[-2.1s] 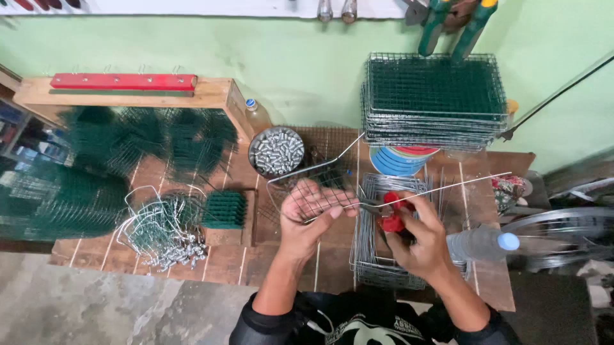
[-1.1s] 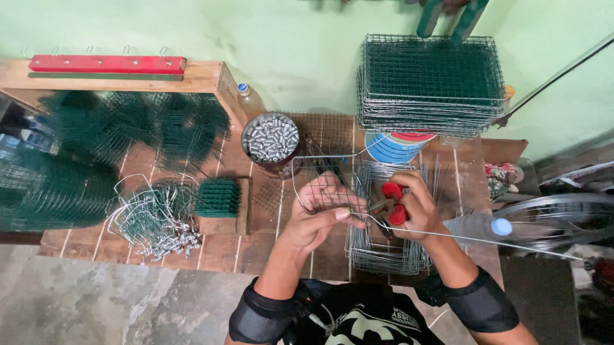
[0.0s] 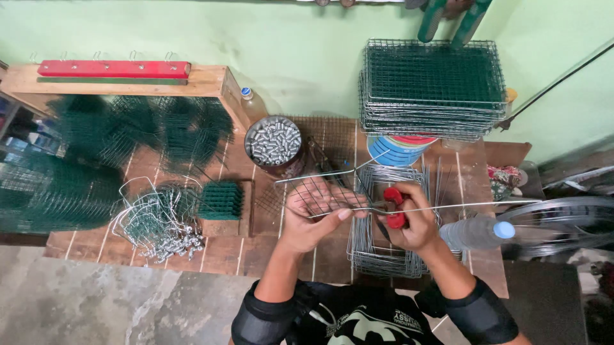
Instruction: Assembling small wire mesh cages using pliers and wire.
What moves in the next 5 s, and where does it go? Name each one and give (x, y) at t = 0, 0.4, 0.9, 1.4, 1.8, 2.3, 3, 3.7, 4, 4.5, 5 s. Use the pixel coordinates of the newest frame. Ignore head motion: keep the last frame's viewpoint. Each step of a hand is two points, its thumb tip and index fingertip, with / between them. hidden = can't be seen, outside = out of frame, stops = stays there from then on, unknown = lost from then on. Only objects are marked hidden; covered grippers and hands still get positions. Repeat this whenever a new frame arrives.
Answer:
red-handled needle-nose pliers: (390, 207) (394, 208) (401, 210) (400, 217) (399, 215) (401, 216) (399, 214) (393, 214) (404, 203) (408, 159) (404, 159)
bent wire frame with mesh panel: (326, 193) (333, 198) (341, 202) (338, 212) (338, 213) (342, 210) (323, 184) (320, 179) (308, 163) (321, 158) (343, 176)
left hand: (346, 211)/(332, 200) (349, 212)/(337, 206) (357, 210)/(340, 204) (352, 210)/(333, 208) (351, 209)/(335, 206) (351, 204)/(335, 203) (332, 198)/(324, 186) (336, 194)/(325, 186) (309, 169)/(312, 168) (333, 171)/(330, 157) (333, 189)/(328, 171)
right hand: (380, 213)/(394, 202) (384, 218)/(394, 197) (392, 219)/(404, 209) (392, 223)/(402, 214) (391, 219)/(401, 213) (392, 226)/(400, 214) (393, 230)/(401, 219) (386, 230)/(394, 221) (394, 215)/(394, 212) (380, 179)/(387, 157) (374, 185)/(397, 189)

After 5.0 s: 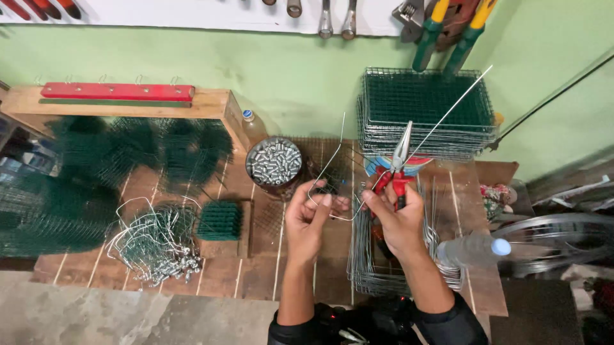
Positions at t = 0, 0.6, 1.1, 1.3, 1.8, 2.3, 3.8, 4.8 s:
red-handled needle-nose pliers: (395, 172) (402, 186) (383, 235) (379, 240) (380, 249) (381, 249) (383, 251) (384, 242)
bent wire frame with mesh panel: (339, 188) (332, 190) (323, 189) (333, 204) (333, 216) (336, 214) (334, 216) (341, 202)
left hand: (330, 200)/(325, 183) (340, 218)/(329, 189) (328, 221)/(317, 188) (333, 235)/(323, 197) (335, 247)/(323, 203) (317, 239)/(315, 204) (337, 249)/(324, 210) (338, 237)/(330, 199)
right hand: (368, 197)/(389, 200) (382, 208)/(380, 194) (378, 245)/(382, 231) (375, 253)/(385, 246) (373, 262)/(388, 254) (375, 261)/(387, 254) (378, 265)/(391, 255) (379, 255)/(392, 247)

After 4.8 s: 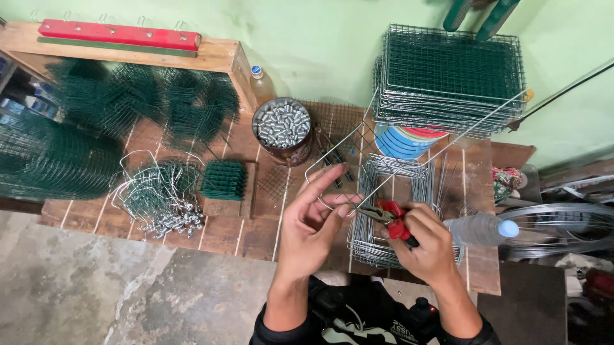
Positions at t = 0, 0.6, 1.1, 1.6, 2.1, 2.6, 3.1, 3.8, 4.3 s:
red-handled needle-nose pliers: (391, 218) (389, 215) (381, 213) (385, 208) (384, 205) (384, 196) (381, 194) (354, 194) (327, 196)
bent wire frame with mesh panel: (352, 173) (350, 167) (346, 158) (341, 157) (345, 146) (343, 138) (341, 136) (317, 128) (291, 127)
left hand: (345, 210)/(340, 169) (347, 199)/(339, 159) (337, 200)/(336, 156) (338, 197)/(332, 153) (341, 185)/(335, 144) (340, 179)/(333, 135) (338, 175)/(330, 133) (311, 166)/(308, 125) (289, 164)/(282, 125)
right hand: (384, 231)/(399, 224) (385, 226)/(397, 222) (382, 229)/(384, 214) (385, 224)/(396, 218) (382, 221)/(392, 215) (383, 212)/(390, 205) (379, 210)/(388, 204) (346, 204)/(354, 198) (320, 207)/(326, 201)

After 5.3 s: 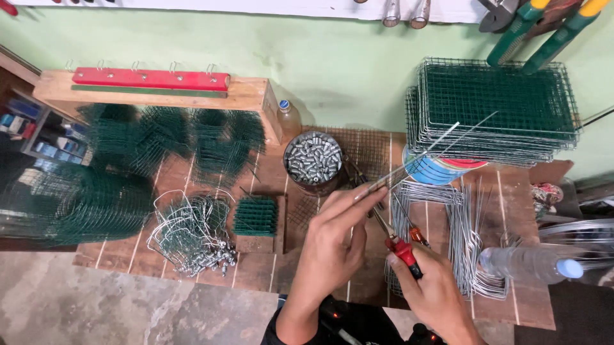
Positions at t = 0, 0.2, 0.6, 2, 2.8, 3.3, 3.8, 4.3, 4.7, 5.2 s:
red-handled needle-nose pliers: (397, 245) (397, 243) (402, 241) (417, 236) (419, 245) (418, 251) (416, 248) (422, 246) (411, 246) (404, 250)
bent wire frame with mesh panel: (389, 179) (401, 184) (399, 178) (405, 198) (418, 227) (420, 234) (419, 227) (429, 230) (419, 234) (410, 237)
left hand: (359, 221)/(381, 188) (371, 244)/(394, 194) (383, 265)/(392, 203) (380, 241)/(384, 193) (398, 261)/(405, 211) (398, 266)/(408, 218) (400, 261)/(404, 215) (403, 270)/(413, 222) (394, 268)/(405, 221) (388, 260)/(395, 224)
right hand: (392, 258)/(393, 249) (394, 257)/(392, 246) (399, 254)/(396, 244) (396, 251)/(415, 233) (401, 269)/(417, 235) (397, 263)/(417, 243) (394, 251)/(408, 228) (409, 269)/(424, 221) (401, 263)/(418, 224) (394, 243)/(404, 233)

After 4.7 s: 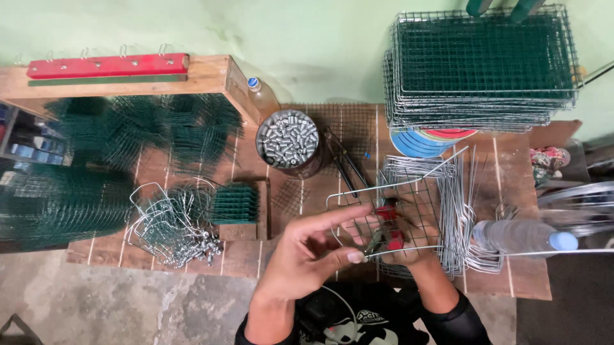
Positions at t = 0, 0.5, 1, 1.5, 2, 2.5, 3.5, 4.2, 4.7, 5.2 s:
red-handled needle-nose pliers: (387, 228) (384, 230) (378, 226) (380, 213) (379, 211) (381, 212) (386, 204) (388, 192) (391, 190) (393, 197)
bent wire frame with mesh panel: (384, 220) (378, 223) (372, 214) (372, 183) (370, 185) (372, 188) (383, 181) (382, 170) (385, 167) (391, 175)
left hand: (358, 259)/(368, 207) (354, 249)/(361, 209) (349, 241)/(358, 196) (351, 216)/(358, 174) (351, 219)/(352, 179) (350, 223)/(352, 180) (359, 217)/(361, 171) (363, 203)/(367, 157) (365, 203)/(368, 155) (370, 213)/(370, 164)
right hand: (375, 247)/(395, 204) (373, 224)/(383, 213) (370, 226)/(377, 211) (363, 210)/(370, 198) (356, 216)/(373, 204) (368, 204)/(376, 201) (349, 223)/(377, 191) (358, 201)/(380, 180) (366, 196)/(387, 179) (374, 193)/(389, 186)

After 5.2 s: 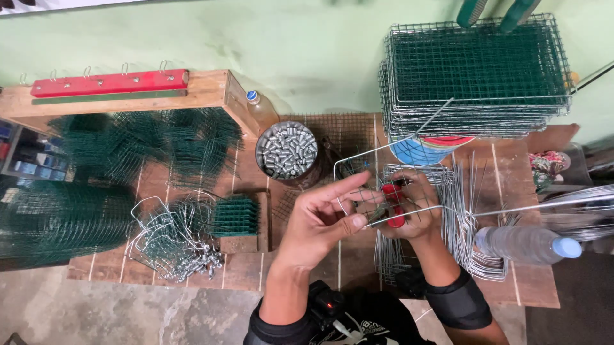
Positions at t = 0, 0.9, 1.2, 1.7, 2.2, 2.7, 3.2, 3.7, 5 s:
red-handled needle-nose pliers: (390, 206) (389, 206) (388, 206) (389, 204) (388, 206) (385, 210) (386, 211) (387, 214) (350, 221)
bent wire frame with mesh panel: (386, 184) (384, 189) (382, 187) (383, 186) (380, 183) (379, 184) (378, 187) (365, 184) (325, 182)
left hand: (367, 222)/(365, 174) (370, 228)/(366, 184) (367, 225)/(363, 184) (367, 224)/(362, 180) (367, 223)/(360, 182) (366, 221)/(361, 182) (367, 221)/(359, 186) (362, 223)/(353, 185) (308, 212)/(310, 177)
right hand: (372, 202)/(386, 195) (361, 214)/(372, 196) (362, 212)/(374, 194) (358, 216)/(378, 196) (358, 218)/(378, 195) (358, 219)/(365, 196) (362, 209)/(373, 190) (358, 213)/(382, 202) (347, 222)/(354, 225)

